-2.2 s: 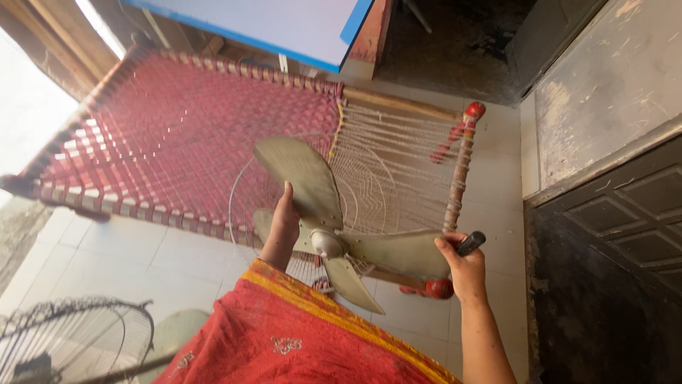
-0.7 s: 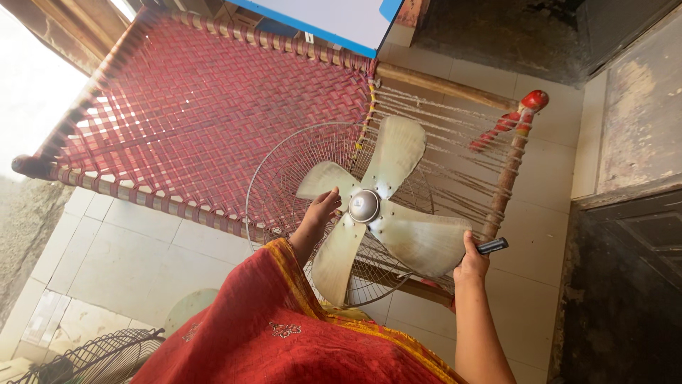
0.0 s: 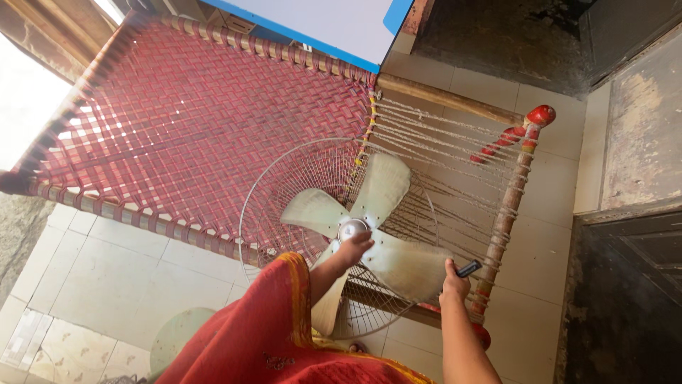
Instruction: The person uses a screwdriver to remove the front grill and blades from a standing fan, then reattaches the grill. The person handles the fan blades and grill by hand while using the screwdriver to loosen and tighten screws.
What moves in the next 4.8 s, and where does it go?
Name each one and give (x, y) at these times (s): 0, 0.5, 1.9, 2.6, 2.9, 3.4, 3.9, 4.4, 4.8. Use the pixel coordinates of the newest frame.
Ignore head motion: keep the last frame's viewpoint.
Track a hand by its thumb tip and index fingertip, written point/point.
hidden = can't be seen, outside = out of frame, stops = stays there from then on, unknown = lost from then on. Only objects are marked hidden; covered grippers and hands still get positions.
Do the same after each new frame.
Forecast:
long black-handled screwdriver: (461, 273) (462, 295) (400, 284) (381, 303) (369, 302) (359, 316) (324, 337) outside outside
left hand: (375, 242)/(373, 233) (383, 260)/(381, 249) (383, 296)/(376, 267) (377, 325)/(378, 307) (375, 315)/(372, 306) (366, 337)/(363, 327) (329, 360)/(328, 350) outside outside
right hand: (449, 258)/(448, 263) (460, 277)/(458, 274) (381, 298)/(373, 284) (380, 316)/(378, 303) (376, 343)/(377, 308) (367, 370)/(358, 341) outside/(334, 378) outside outside

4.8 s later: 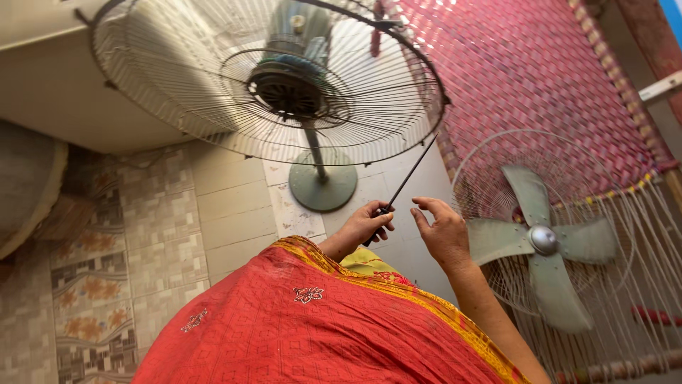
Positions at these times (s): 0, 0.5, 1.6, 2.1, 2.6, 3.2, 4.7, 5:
long black-handled screwdriver: (396, 196) (329, 170) (284, 154) (281, 138) (281, 144) (281, 154) (297, 166) (304, 168)
left hand: (390, 215)/(392, 212) (329, 187)/(332, 183) (291, 189)/(291, 180) (282, 158)/(291, 156) (281, 159)/(290, 156) (285, 178)/(289, 174) (298, 191)/(293, 182) (306, 196)/(299, 182)
right hand: (413, 210)/(417, 200) (373, 186)/(376, 175) (400, 99)/(447, 55) (401, 98)/(446, 53) (404, 99)/(448, 54) (408, 100)/(448, 57) (417, 100)/(449, 63) (351, 160)/(369, 143)

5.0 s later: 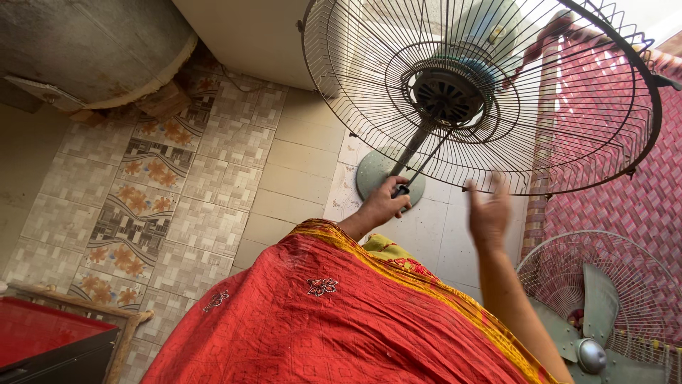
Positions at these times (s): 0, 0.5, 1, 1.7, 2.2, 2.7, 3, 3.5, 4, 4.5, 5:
long black-handled screwdriver: (419, 171) (443, 191) (447, 196) (436, 182) (422, 172) (420, 170) (424, 175) (425, 173) (425, 171) (421, 169) (419, 167)
left hand: (407, 197)/(405, 180) (408, 214)/(409, 194) (312, 25)/(323, 21) outside outside unknown
right hand: (468, 187)/(490, 179) (427, 204)/(422, 203) (445, 215)/(440, 207) (430, 199)/(437, 187) (409, 187)/(424, 179) (412, 185)/(420, 180) (412, 191)/(424, 183) (411, 188)/(425, 179) (410, 185)/(424, 178) (404, 183)/(420, 177) (401, 181)/(418, 175)

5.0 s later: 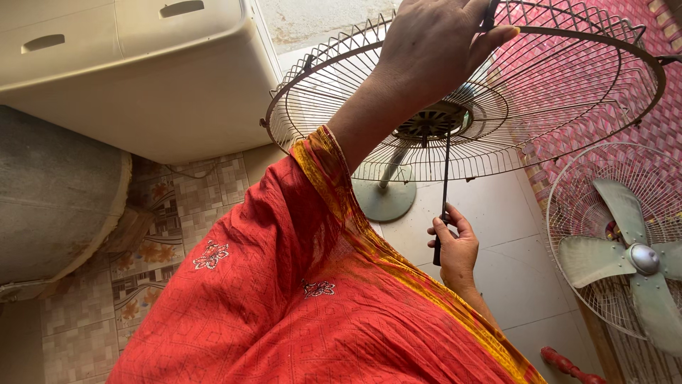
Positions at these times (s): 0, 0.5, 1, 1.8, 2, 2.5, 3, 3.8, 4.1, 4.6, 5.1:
long black-handled screwdriver: (444, 198) (444, 197) (446, 195) (445, 197) (447, 196) (464, 191) (449, 197) (466, 191) (462, 190) (461, 190) (454, 195)
right hand: (436, 221)/(445, 205) (435, 220)/(445, 204) (438, 217)/(436, 217) (447, 209)/(437, 218) (449, 210)/(438, 220) (464, 209)/(466, 214) (453, 209)/(439, 208) (468, 209)/(470, 207) (464, 210)/(468, 207) (461, 206)/(462, 207) (462, 198)/(451, 199)

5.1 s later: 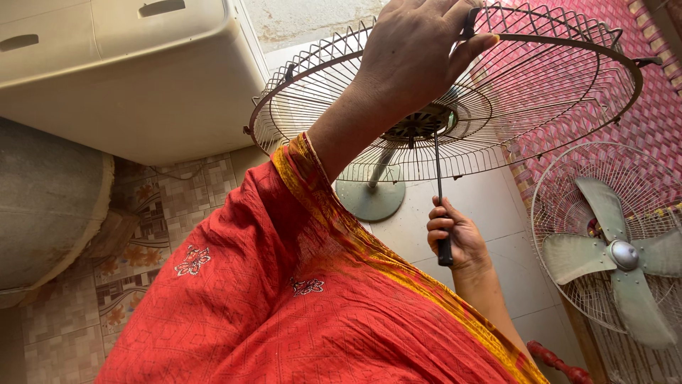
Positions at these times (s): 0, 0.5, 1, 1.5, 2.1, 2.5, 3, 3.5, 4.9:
long black-handled screwdriver: (440, 197) (446, 192) (434, 200) (444, 194) (413, 202) (405, 205) (416, 205) (419, 201) (415, 197)
left hand: (494, 41)/(471, 11) (496, 45)/(469, 19) (494, 44)/(469, 17) (496, 42)/(476, 3) (415, 233)/(416, 228) (409, 232)/(406, 228) (418, 235)/(419, 232) (422, 227)/(422, 223) (407, 224)/(416, 233)
right hand: (448, 200)/(437, 201) (444, 205)/(445, 206) (439, 200)/(426, 201) (442, 205)/(445, 195) (414, 199)/(416, 192) (426, 153)/(423, 150) (429, 142)/(424, 143) (426, 134)/(422, 135) (430, 132)/(422, 133)

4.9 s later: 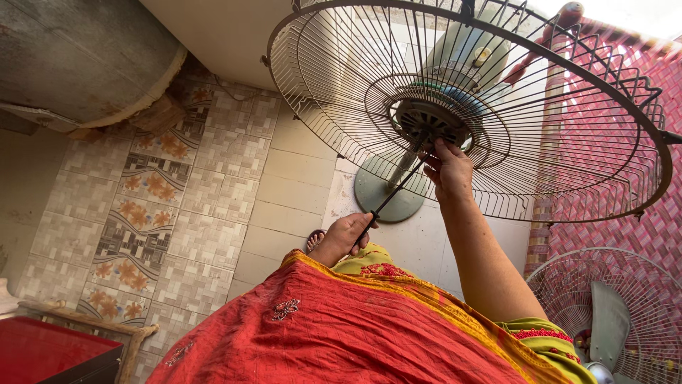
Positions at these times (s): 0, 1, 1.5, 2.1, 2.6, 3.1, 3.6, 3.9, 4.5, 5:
long black-handled screwdriver: (391, 195) (386, 188) (385, 193) (386, 190) (388, 195) (388, 182) (388, 186) stops
left hand: (369, 214)/(375, 229) (368, 215)/(356, 202) (361, 208)/(370, 221) (370, 215)/(361, 201) (367, 211)/(376, 218) (360, 205)/(363, 193) (366, 209)/(368, 195) (368, 210)/(371, 197) stops

